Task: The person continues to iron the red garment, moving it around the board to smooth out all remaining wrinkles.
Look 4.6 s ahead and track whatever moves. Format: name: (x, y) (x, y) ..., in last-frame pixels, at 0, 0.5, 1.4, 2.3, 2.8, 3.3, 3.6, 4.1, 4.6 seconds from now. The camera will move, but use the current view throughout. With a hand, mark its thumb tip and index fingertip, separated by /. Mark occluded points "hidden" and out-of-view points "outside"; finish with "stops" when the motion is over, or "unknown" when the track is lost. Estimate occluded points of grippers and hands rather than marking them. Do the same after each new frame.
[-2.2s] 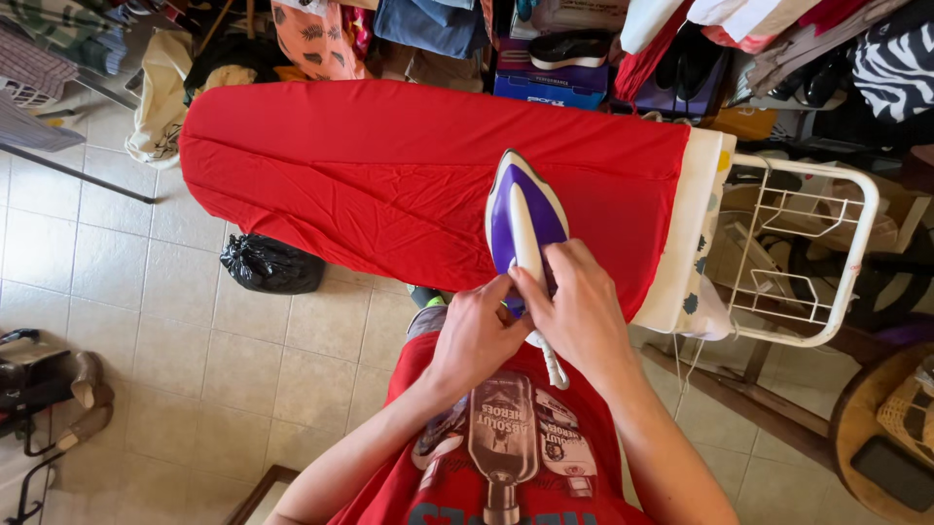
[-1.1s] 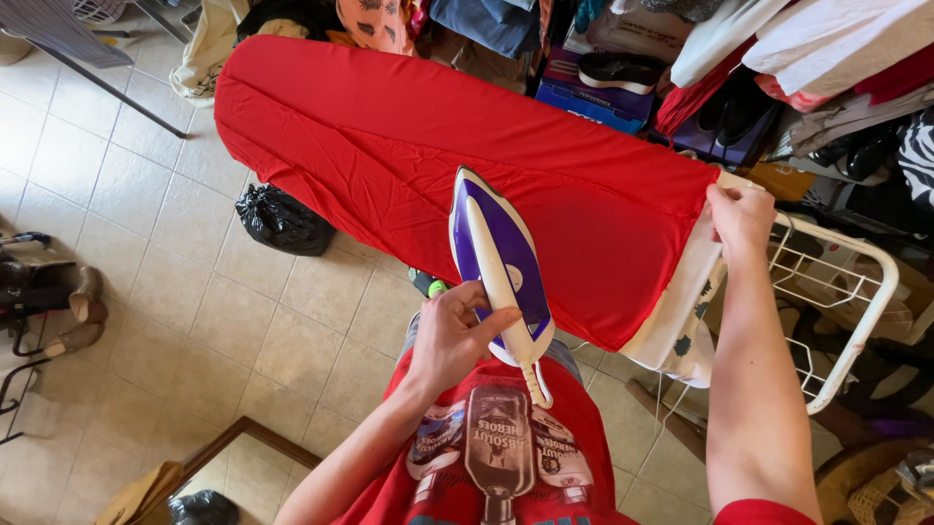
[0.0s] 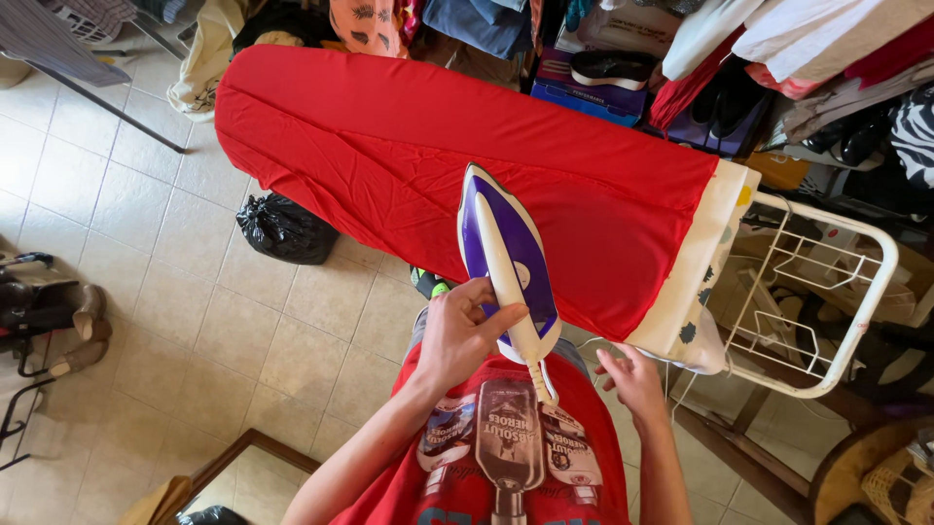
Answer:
purple and white iron: (506, 265) (511, 268) (513, 267) (574, 258) (546, 239) (521, 227) (514, 221) (502, 229) (542, 230)
left hand: (519, 313)/(511, 299) (522, 316)/(514, 299) (539, 310)/(525, 293) (538, 360)/(559, 355) (367, 308)/(370, 321) (332, 286)/(338, 297) (327, 278)/(333, 289) (342, 287)/(347, 292) (350, 289)/(357, 293)
right hand: (600, 352)/(607, 346) (605, 354)/(604, 361) (624, 355)/(617, 359) (585, 250)/(609, 260) (534, 207)/(563, 222) (511, 202)/(538, 214) (507, 195)/(533, 209) (485, 230)/(511, 226) (528, 207)/(558, 213)

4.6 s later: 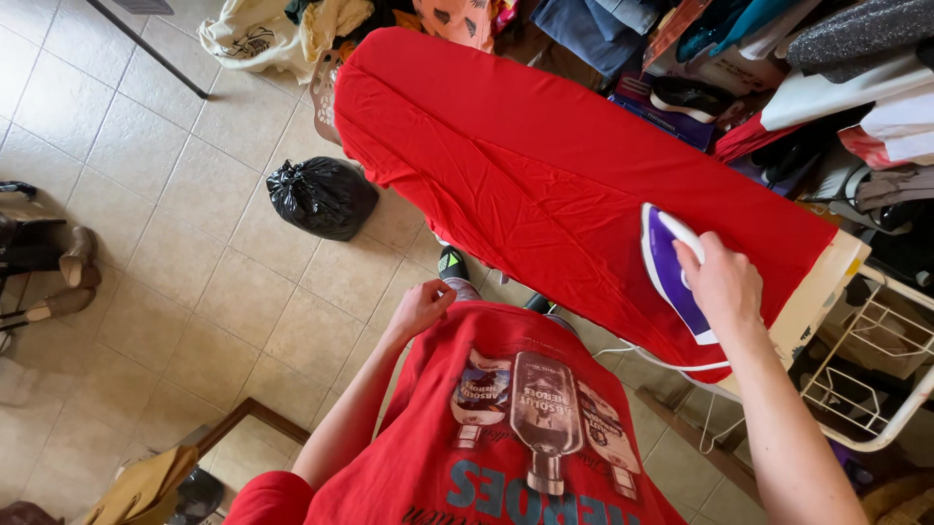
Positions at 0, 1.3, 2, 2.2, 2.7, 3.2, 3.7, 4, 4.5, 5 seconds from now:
purple and white iron: (679, 273) (686, 299) (699, 291) (696, 295) (706, 288) (702, 296) (687, 302) (683, 307) (667, 322) (668, 325)
left hand: (455, 297)/(455, 299) (454, 300)/(455, 310) (457, 300)/(457, 308) (455, 300)/(454, 309) (454, 301)/(455, 309) (454, 301)/(454, 310) (459, 302)/(458, 305) (459, 300)/(457, 303) (472, 293)/(468, 297) (475, 293)/(470, 297)
right hand: (671, 249)/(696, 258) (678, 278)/(703, 289) (699, 262)/(717, 282) (693, 269)/(712, 288) (715, 253)/(732, 283) (701, 265)/(718, 289) (676, 274)/(696, 284) (676, 279)/(696, 293) (670, 297)/(686, 318) (665, 302)/(680, 323)

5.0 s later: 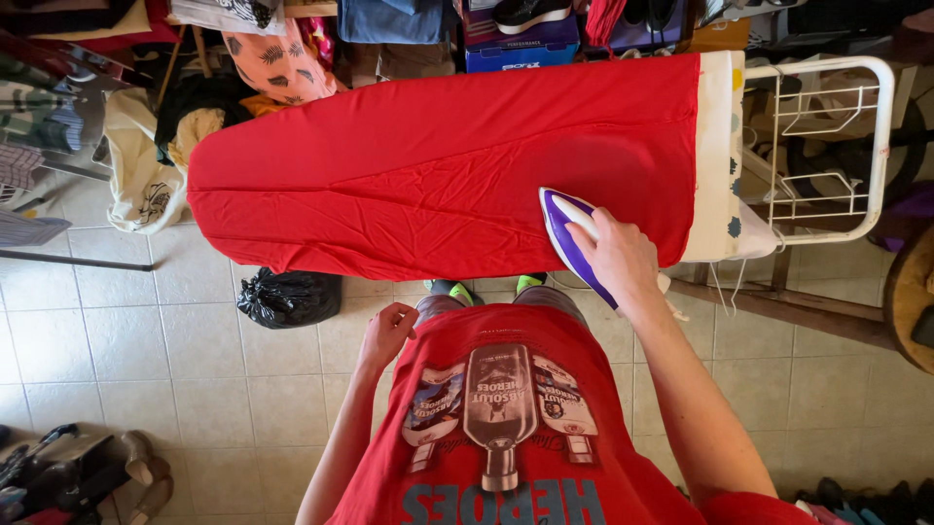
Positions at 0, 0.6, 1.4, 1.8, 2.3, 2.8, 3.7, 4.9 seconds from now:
purple and white iron: (584, 245) (678, 214) (594, 234) (523, 196) (503, 212) (505, 199) (482, 205) (404, 204)
left hand: (416, 315)/(417, 319) (415, 317)/(418, 325) (391, 322)/(399, 326) (368, 343)/(374, 344) (345, 346)/(355, 350) (366, 348)/(373, 347) (414, 355)/(418, 352) (313, 333)/(322, 331)
right hand: (566, 227)/(595, 235) (678, 176)/(703, 202) (572, 200)/(605, 222) (483, 183)/(525, 183) (469, 205)/(505, 198) (465, 189)/(510, 180) (440, 212)/(475, 192) (368, 204)/(410, 194)

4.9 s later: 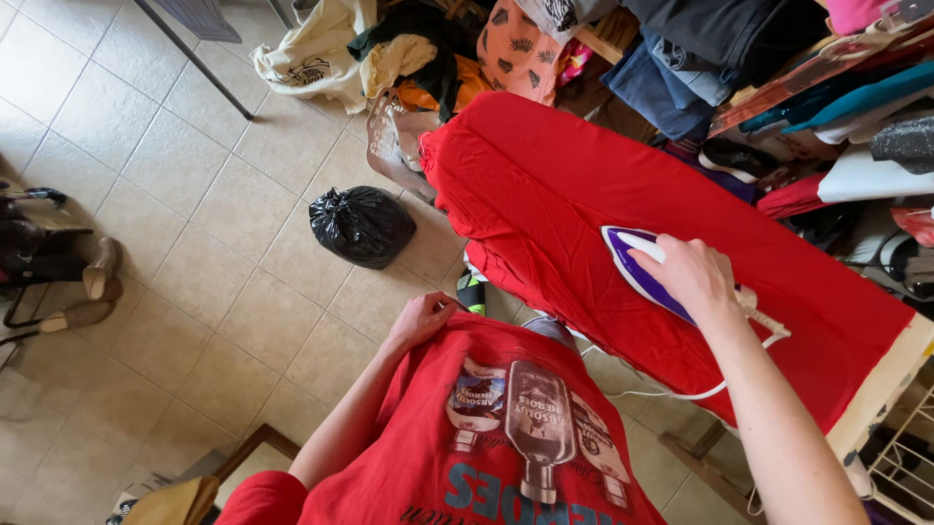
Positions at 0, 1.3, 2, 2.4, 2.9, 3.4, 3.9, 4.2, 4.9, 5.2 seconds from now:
purple and white iron: (657, 273) (685, 310) (734, 337) (741, 351) (784, 357) (755, 338) (773, 331) (778, 325) (764, 340) (768, 352)
left hand: (458, 306)/(457, 307) (439, 304)/(439, 311) (446, 307)/(445, 314) (469, 312)/(467, 318) (499, 323)/(497, 329) (524, 327)/(517, 330) stops
right hand: (630, 253)/(660, 267) (664, 288)/(691, 296) (728, 302)/(752, 332) (727, 317)/(751, 343) (785, 311)/(800, 351) (735, 308)/(751, 326) (746, 314)/(765, 323) (750, 307)/(772, 317) (742, 320)/(762, 331) (743, 338)/(763, 348)

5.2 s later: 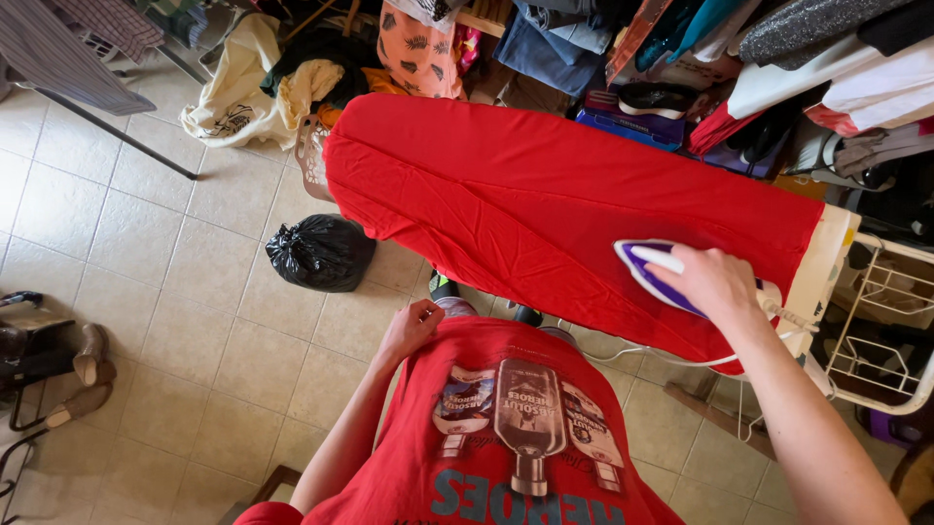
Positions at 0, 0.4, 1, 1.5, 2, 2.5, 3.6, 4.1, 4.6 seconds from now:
purple and white iron: (674, 277) (672, 294) (666, 294) (678, 295) (736, 308) (754, 325) (675, 296) (603, 253) (572, 241)
red garment: (563, 213) (563, 213) (563, 213) (563, 213) (563, 213) (563, 213) (563, 213) (549, 208) (543, 204)
left hand: (444, 315)/(443, 318) (448, 316)/(447, 319) (448, 314)/(447, 318) (444, 315)/(444, 317) (444, 308)/(443, 316) (452, 308)/(451, 316) (415, 262)/(402, 249) (381, 230)/(390, 249) (381, 230)/(382, 249)
right hand: (646, 269)/(672, 274) (646, 280)/(671, 288) (641, 278)/(666, 287) (663, 262)/(687, 258) (779, 275)/(784, 266) (784, 299)/(790, 277) (680, 265)/(681, 261) (586, 236)/(604, 224) (555, 225)/(575, 218)

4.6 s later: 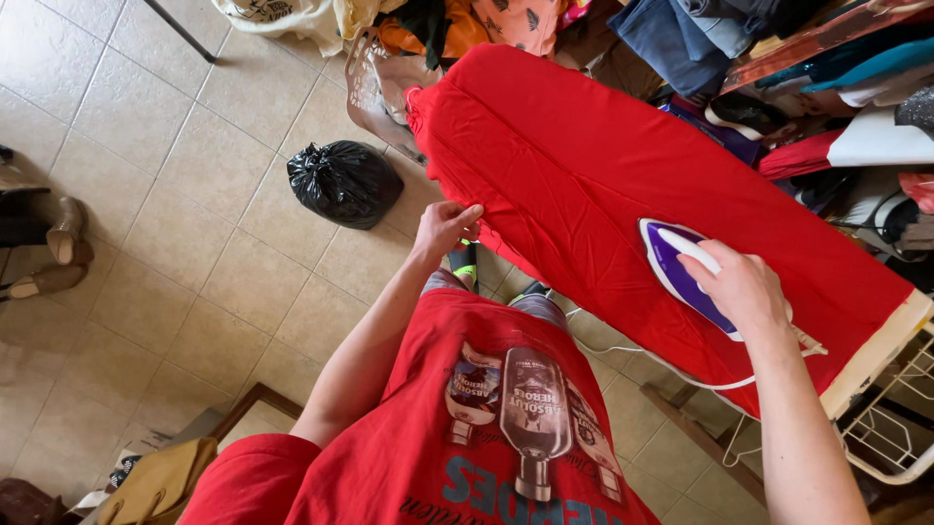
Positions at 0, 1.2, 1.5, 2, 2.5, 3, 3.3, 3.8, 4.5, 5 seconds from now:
purple and white iron: (693, 277) (662, 257) (653, 254) (642, 239) (683, 268) (718, 303) (740, 316) (752, 330) (757, 335) (761, 348)
right hand: (685, 257)/(699, 252) (647, 234)/(662, 229) (637, 232)/(654, 228) (627, 209)/(646, 205) (677, 241)/(693, 242) (723, 271)/(733, 278) (750, 282)/(758, 306) (762, 297)/(768, 319) (766, 301)/(767, 320) (769, 315)/(769, 325)

